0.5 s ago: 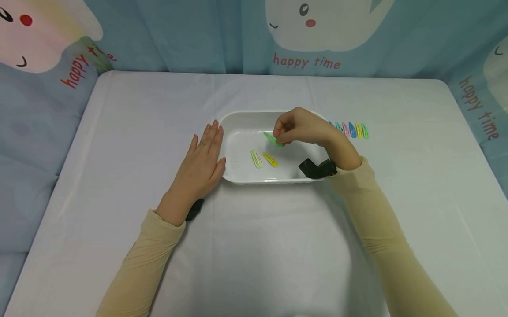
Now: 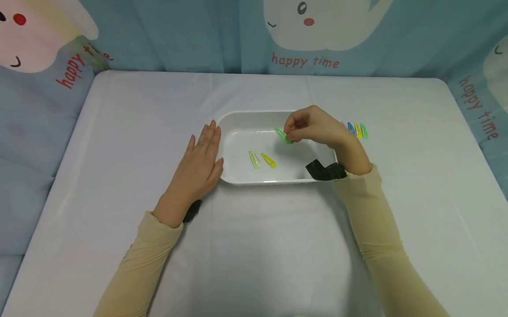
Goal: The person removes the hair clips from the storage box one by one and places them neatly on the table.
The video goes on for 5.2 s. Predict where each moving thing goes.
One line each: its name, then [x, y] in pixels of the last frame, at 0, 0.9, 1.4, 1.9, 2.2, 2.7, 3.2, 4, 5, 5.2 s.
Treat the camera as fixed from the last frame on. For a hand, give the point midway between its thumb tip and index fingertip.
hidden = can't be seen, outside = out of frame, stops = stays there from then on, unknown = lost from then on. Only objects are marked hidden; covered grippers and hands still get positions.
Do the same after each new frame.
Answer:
green hair clip: [283, 136] [302, 125] [310, 122] [317, 118] [322, 117] [327, 115] [334, 114] [340, 113] [348, 112] [350, 112]
right hand: [282, 136] [303, 125] [312, 122] [318, 119] [323, 117] [329, 115] [334, 113] [339, 112] [348, 112] [349, 113]

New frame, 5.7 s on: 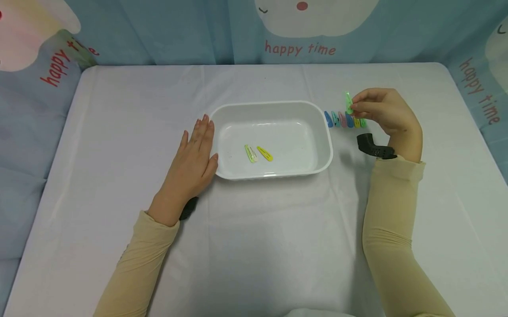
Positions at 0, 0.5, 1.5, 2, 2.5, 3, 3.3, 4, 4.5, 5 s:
green hair clip: [349, 103] [354, 104] [365, 112] [368, 113] [370, 115] [370, 118] stops
right hand: [349, 104] [355, 104] [365, 110] [367, 112] [369, 114] [369, 115] [369, 115] [369, 116] [372, 117] [374, 117]

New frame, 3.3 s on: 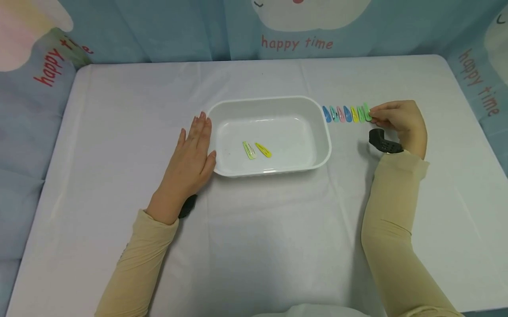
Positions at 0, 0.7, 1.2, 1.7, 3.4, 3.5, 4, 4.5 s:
right hand: [368, 110] [367, 111] [371, 112] [372, 112] [332, 97] [327, 98] [304, 107] [290, 115]

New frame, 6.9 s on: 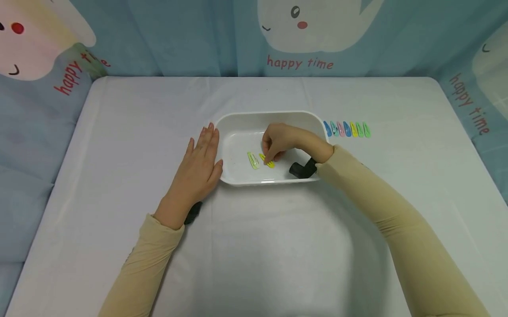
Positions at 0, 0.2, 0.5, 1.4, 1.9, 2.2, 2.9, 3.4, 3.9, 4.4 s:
yellow hair clip: [268, 161] [268, 161] [269, 161] [268, 157] [267, 151] [269, 148] [276, 143] [283, 140] [288, 135] [296, 130]
right hand: [262, 159] [262, 160] [262, 161] [263, 156] [264, 149] [265, 147] [273, 142] [280, 139] [286, 133] [294, 128]

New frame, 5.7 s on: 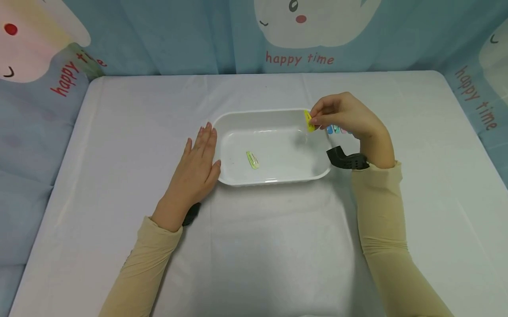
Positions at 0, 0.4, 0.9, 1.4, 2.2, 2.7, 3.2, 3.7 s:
yellow hair clip: [310, 122] [316, 117] [325, 114] [333, 111] [343, 109] [351, 108] [358, 109] [366, 108]
right hand: [308, 120] [314, 117] [324, 113] [332, 111] [343, 107] [350, 107] [358, 107] [366, 106]

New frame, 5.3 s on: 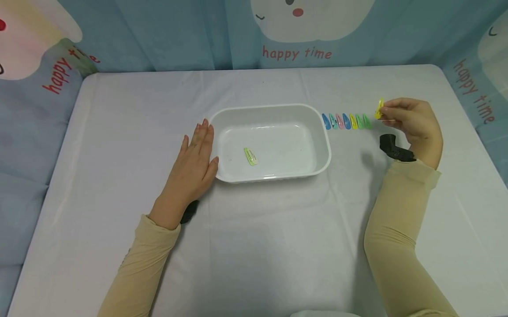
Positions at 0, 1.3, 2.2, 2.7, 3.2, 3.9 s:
yellow hair clip: [379, 110] [374, 121] stops
right hand: [379, 107] [372, 117] [371, 119] [373, 120] [374, 118] [377, 109]

